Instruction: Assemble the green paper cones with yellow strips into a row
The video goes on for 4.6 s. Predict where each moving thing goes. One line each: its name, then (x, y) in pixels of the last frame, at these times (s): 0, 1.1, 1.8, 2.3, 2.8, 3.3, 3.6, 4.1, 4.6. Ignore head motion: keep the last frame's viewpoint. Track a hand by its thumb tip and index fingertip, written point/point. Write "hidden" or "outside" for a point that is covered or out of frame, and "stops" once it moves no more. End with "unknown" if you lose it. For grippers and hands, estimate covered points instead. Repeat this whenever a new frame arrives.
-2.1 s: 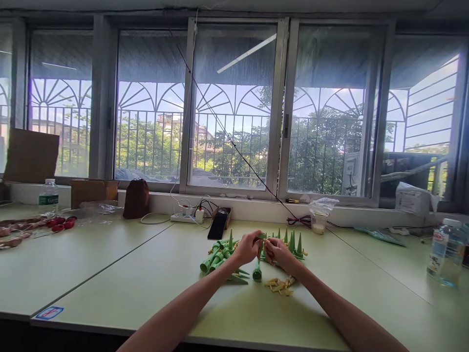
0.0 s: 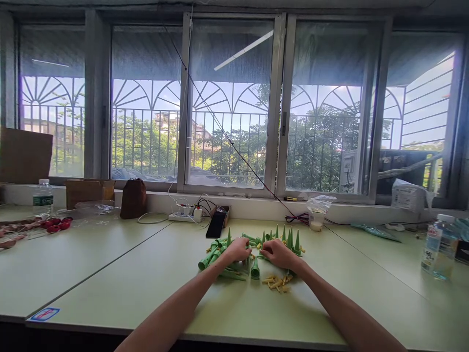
pile of yellow pieces: (277, 283) (277, 283) (277, 283) (277, 283) (277, 283) (277, 283) (277, 283) (283, 277) (283, 274)
left hand: (252, 251)/(248, 249) (252, 244)/(253, 245) (253, 244)/(254, 246) (254, 244)/(254, 247) (256, 245)/(256, 248) (258, 243)/(258, 247) (277, 260)/(273, 268) (281, 280)/(278, 279) (283, 277)/(283, 277)
right hand: (261, 252)/(269, 259) (278, 282)/(280, 277) (277, 279)/(279, 277) (275, 267)/(275, 269) (276, 279)/(280, 275) (275, 266)/(277, 267) (270, 251)/(270, 253) (266, 239)/(266, 242) (267, 235)/(268, 240)

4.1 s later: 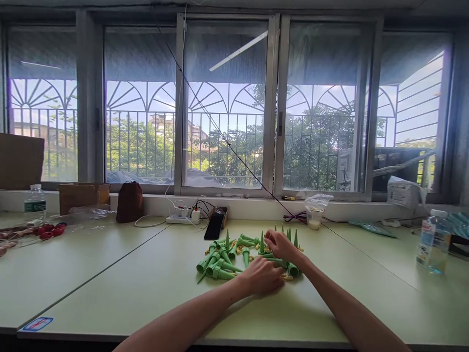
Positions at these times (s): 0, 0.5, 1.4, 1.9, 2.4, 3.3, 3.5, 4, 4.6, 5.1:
green cone: hidden hidden (248, 252) (250, 241) (249, 237) (251, 239) stops
pile of yellow pieces: (282, 277) (282, 274) (271, 270) stops
left hand: (281, 280)/(277, 279) (282, 277)/(282, 277) (251, 251)/(247, 251) (253, 237)/(252, 240) (253, 235)/(253, 238) (256, 235)/(256, 239) stops

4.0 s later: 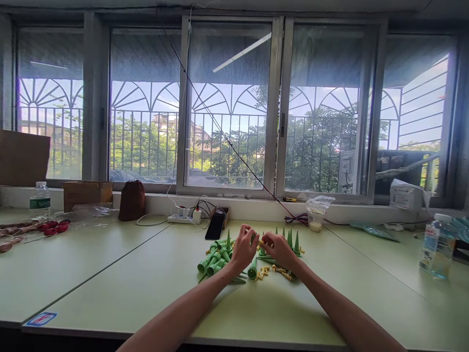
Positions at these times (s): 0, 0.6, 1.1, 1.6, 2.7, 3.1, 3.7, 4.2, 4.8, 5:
left hand: (257, 235)/(257, 238) (258, 235)/(258, 239) (258, 235)/(258, 239) (258, 236)/(258, 239) (258, 236)/(259, 240) (258, 237)/(259, 240) (259, 236)/(259, 240) (258, 237)/(258, 241) (262, 242)/(261, 234) (262, 244)/(261, 234)

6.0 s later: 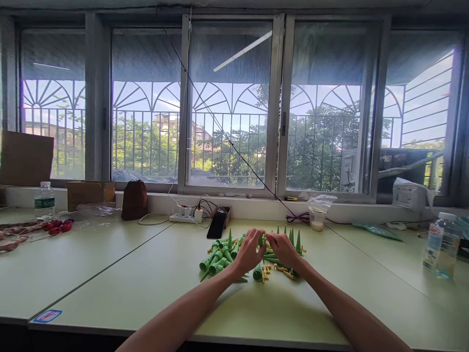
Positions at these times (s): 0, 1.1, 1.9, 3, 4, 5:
green cone: (260, 241) (256, 235) (255, 238) (281, 231) (292, 239) (300, 242)
left hand: (264, 244)/(267, 236) (261, 238)/(260, 229) (259, 232)/(255, 233) (260, 233)/(259, 238) (260, 239)/(261, 241) (261, 241)/(262, 243)
right hand: (267, 235)/(270, 247) (265, 234)/(270, 246) (265, 237)/(263, 238) (286, 221)/(286, 226) (293, 218)/(295, 229) (302, 225)/(303, 233)

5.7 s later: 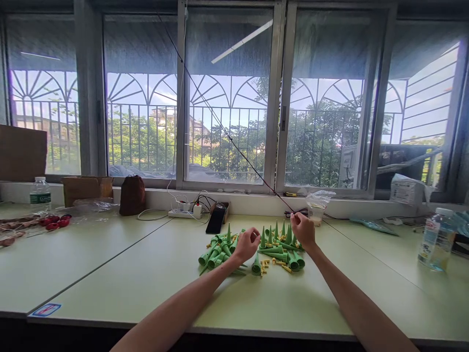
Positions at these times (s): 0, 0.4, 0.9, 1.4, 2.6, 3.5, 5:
left hand: (260, 237)/(260, 239) (260, 237)/(261, 240) (261, 239)/(262, 241) (262, 240)/(263, 243) (256, 228)/(254, 235) (256, 227)/(253, 235) (255, 225)/(252, 231)
right hand: (292, 214)/(293, 223) (276, 237)/(280, 241) (277, 252)/(278, 250) (274, 253)/(275, 250) (262, 249)/(264, 249) (266, 261)/(262, 260) (268, 230)/(263, 232)

